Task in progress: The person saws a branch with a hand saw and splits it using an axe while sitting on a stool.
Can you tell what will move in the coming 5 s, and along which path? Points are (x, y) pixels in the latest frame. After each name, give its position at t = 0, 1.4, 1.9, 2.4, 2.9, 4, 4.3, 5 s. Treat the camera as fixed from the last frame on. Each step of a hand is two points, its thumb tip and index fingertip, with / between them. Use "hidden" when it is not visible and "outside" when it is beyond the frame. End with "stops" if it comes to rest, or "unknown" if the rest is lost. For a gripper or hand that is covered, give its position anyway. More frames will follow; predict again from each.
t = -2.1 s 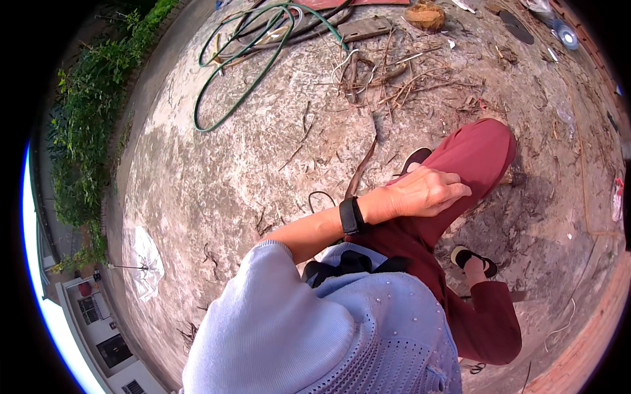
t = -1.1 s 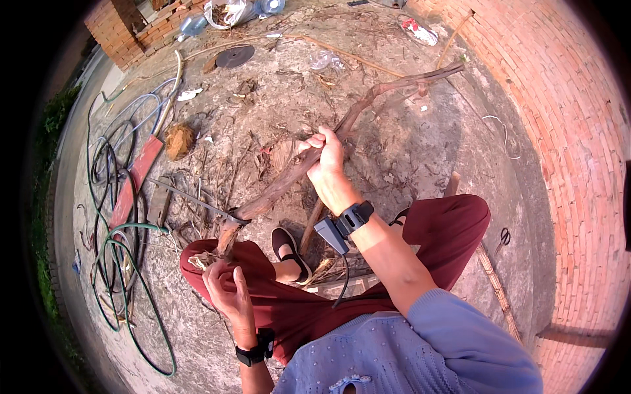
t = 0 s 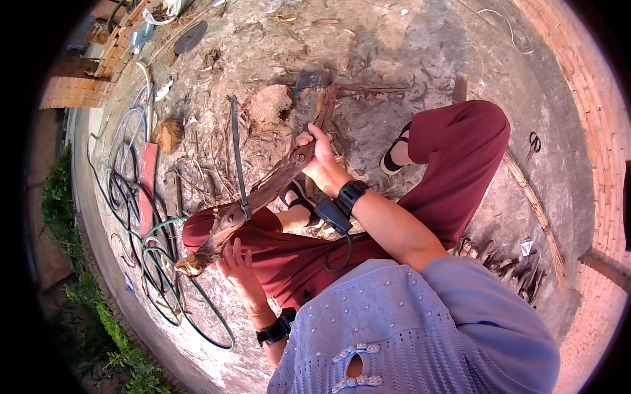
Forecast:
long crooked brown branch: (299, 158) (243, 155) (248, 162) (288, 158) (308, 159) (289, 88) (184, 105) (244, 172)
left hand: (223, 276)/(220, 248) (190, 180)/(197, 175) (200, 193)/(202, 186) (264, 215)/(252, 200) (306, 232)/(299, 221) (171, 109)/(187, 115) (91, 213)/(96, 217) (201, 242)/(203, 239)
right hand: (309, 123)/(312, 137) (365, 141)/(363, 142) (369, 137)/(366, 138) (365, 139)/(364, 142) (363, 140)/(362, 144) (391, 131)/(389, 135) (352, 148)/(351, 151) (302, 156)/(305, 161)

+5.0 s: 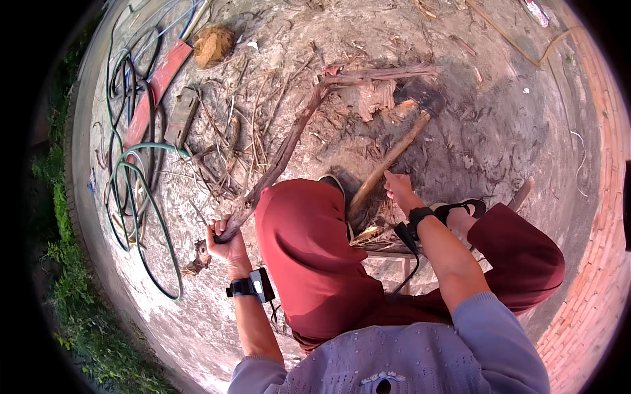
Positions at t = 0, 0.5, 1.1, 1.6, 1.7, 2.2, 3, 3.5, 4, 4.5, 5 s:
long crooked brown branch: (293, 136) (349, 137) (355, 129) (326, 109) (318, 109) (319, 117) (358, 120) (347, 144) stops
hand saw: (520, 195) (520, 195) (520, 195) (520, 195) (520, 195) (520, 195) (520, 195) (520, 195) (520, 195) (554, 203) (536, 75)
left hand: (207, 224)/(212, 222) (244, 195)/(248, 183) (252, 171)/(257, 175) (233, 177)/(239, 182) (236, 178)/(242, 183) (251, 188)/(256, 195) (257, 222)/(264, 220) unknown
right hand: (387, 171)/(387, 178) (383, 157)/(390, 165) (392, 156)/(393, 160) (499, 146)/(494, 144) (505, 156)/(501, 153) (448, 194)/(445, 192) (584, 235)/(581, 220) (547, 272)/(544, 270) (489, 279)/(489, 281) (541, 269)/(538, 267) (559, 212)/(563, 188)

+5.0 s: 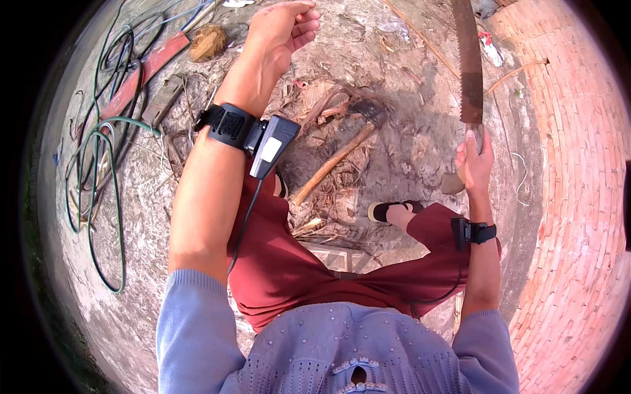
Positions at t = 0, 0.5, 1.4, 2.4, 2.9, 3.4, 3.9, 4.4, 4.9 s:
hand saw: (471, 89) (361, 133) (354, 135) (348, 134) (330, 108) (330, 107) (358, 140) (353, 126) (352, 132)
left hand: (307, 2)/(306, 4) (295, 5)/(296, 7) (335, 0)/(337, 5) (401, 98)/(400, 94) (407, 112)/(406, 108) (460, 119)/(461, 116) (455, 141)/(458, 134) (461, 139)/(464, 130) (461, 143)/(463, 131)
right hand: (470, 132)/(472, 123) (372, 164)/(375, 147) (383, 179)/(382, 159) (373, 188)/(372, 170) (348, 148)/(354, 132) (357, 138)/(359, 123) (378, 163)/(378, 146) (388, 171)/(391, 152) (390, 183)/(393, 162)

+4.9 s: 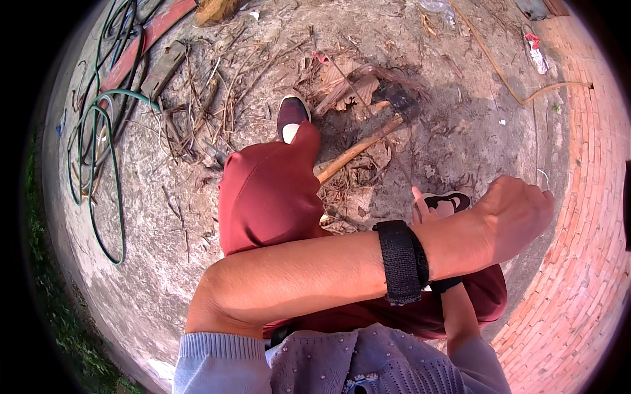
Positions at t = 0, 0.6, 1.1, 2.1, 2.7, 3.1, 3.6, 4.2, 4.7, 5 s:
long crooked brown branch: (331, 99) (331, 99) (331, 99) (331, 99) (331, 99) (331, 99) (331, 99) (359, 87) stops
hand saw: (380, 126) (374, 119) (386, 130) (366, 130) (369, 101) (376, 117) (389, 113) (382, 86) (380, 86) (402, 114)
left hand: (518, 220)/(526, 205) (520, 216)/(531, 203) (524, 216)/(533, 203) (516, 215)/(528, 198) (524, 207)/(530, 194) (519, 197)/(522, 186) (451, 142)/(444, 139) (360, 97)/(349, 91) (361, 98)/(354, 94) (365, 98)/(353, 95)
right hand: (416, 212)/(424, 188) (416, 206)/(419, 184) (430, 202)/(418, 182) (413, 200)/(413, 180) (402, 166)/(404, 145) (407, 194)/(409, 172) (416, 189)/(422, 169) (409, 146)/(412, 128) (409, 143)/(412, 126) (430, 175)/(434, 156)

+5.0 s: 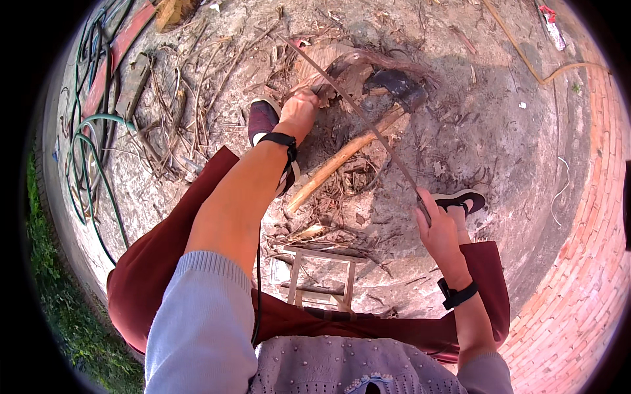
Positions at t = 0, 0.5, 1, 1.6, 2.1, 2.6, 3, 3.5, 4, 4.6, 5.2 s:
hand saw: (368, 122) (346, 108) (349, 112) (323, 86) (330, 85) (331, 86) (339, 104) (334, 96) (346, 88) (354, 105) (332, 89)
left hand: (322, 102)/(308, 100) (317, 103)/(302, 100) (314, 104)/(300, 103) (320, 106)/(307, 104) (315, 103)/(305, 100) (322, 100)/(309, 96) (308, 103)/(305, 99) (313, 101)/(300, 98) (327, 97)/(312, 94) (320, 100)/(308, 97) (314, 104)/(302, 100)
right hand: (411, 203)/(415, 179) (395, 188)/(397, 165) (394, 195)/(397, 171) (371, 158)/(375, 136) (374, 155)/(379, 136) (379, 155)/(385, 134) (394, 177)/(399, 153) (388, 176)/(388, 152) (400, 167)/(403, 146) (403, 182)/(408, 164) (389, 163)/(394, 143)

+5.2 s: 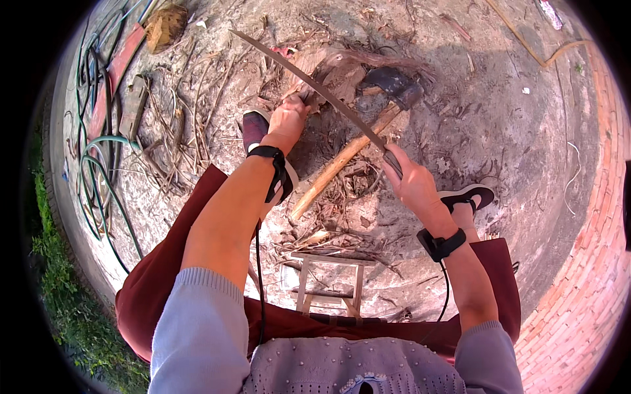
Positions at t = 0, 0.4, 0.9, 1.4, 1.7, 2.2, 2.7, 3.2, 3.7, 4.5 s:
long crooked brown branch: (307, 93) (313, 85) (314, 92) (312, 91) (304, 83) (310, 86) (309, 85) (305, 89) (296, 86) (318, 86)
hand saw: (325, 93) (336, 90) (338, 96) (320, 81) (350, 103) (357, 107) (359, 106) (340, 100) (326, 92) (345, 92)
left hand: (309, 107)/(295, 104) (314, 100)/(300, 97) (316, 104)/(302, 102) (315, 104)/(300, 101) (307, 98)/(293, 95) (314, 99)/(300, 96) (310, 97)/(297, 94) (311, 98)/(297, 92) (302, 97)/(290, 94) (321, 98)/(307, 91)
right hand: (394, 174)/(399, 150) (405, 175)/(411, 153) (403, 183)/(409, 160) (386, 158)/(392, 138) (413, 182)/(418, 159) (420, 185)/(426, 163) (421, 185)/(428, 162) (410, 170)/(415, 147) (396, 162)/(403, 140) (412, 175)/(420, 152)

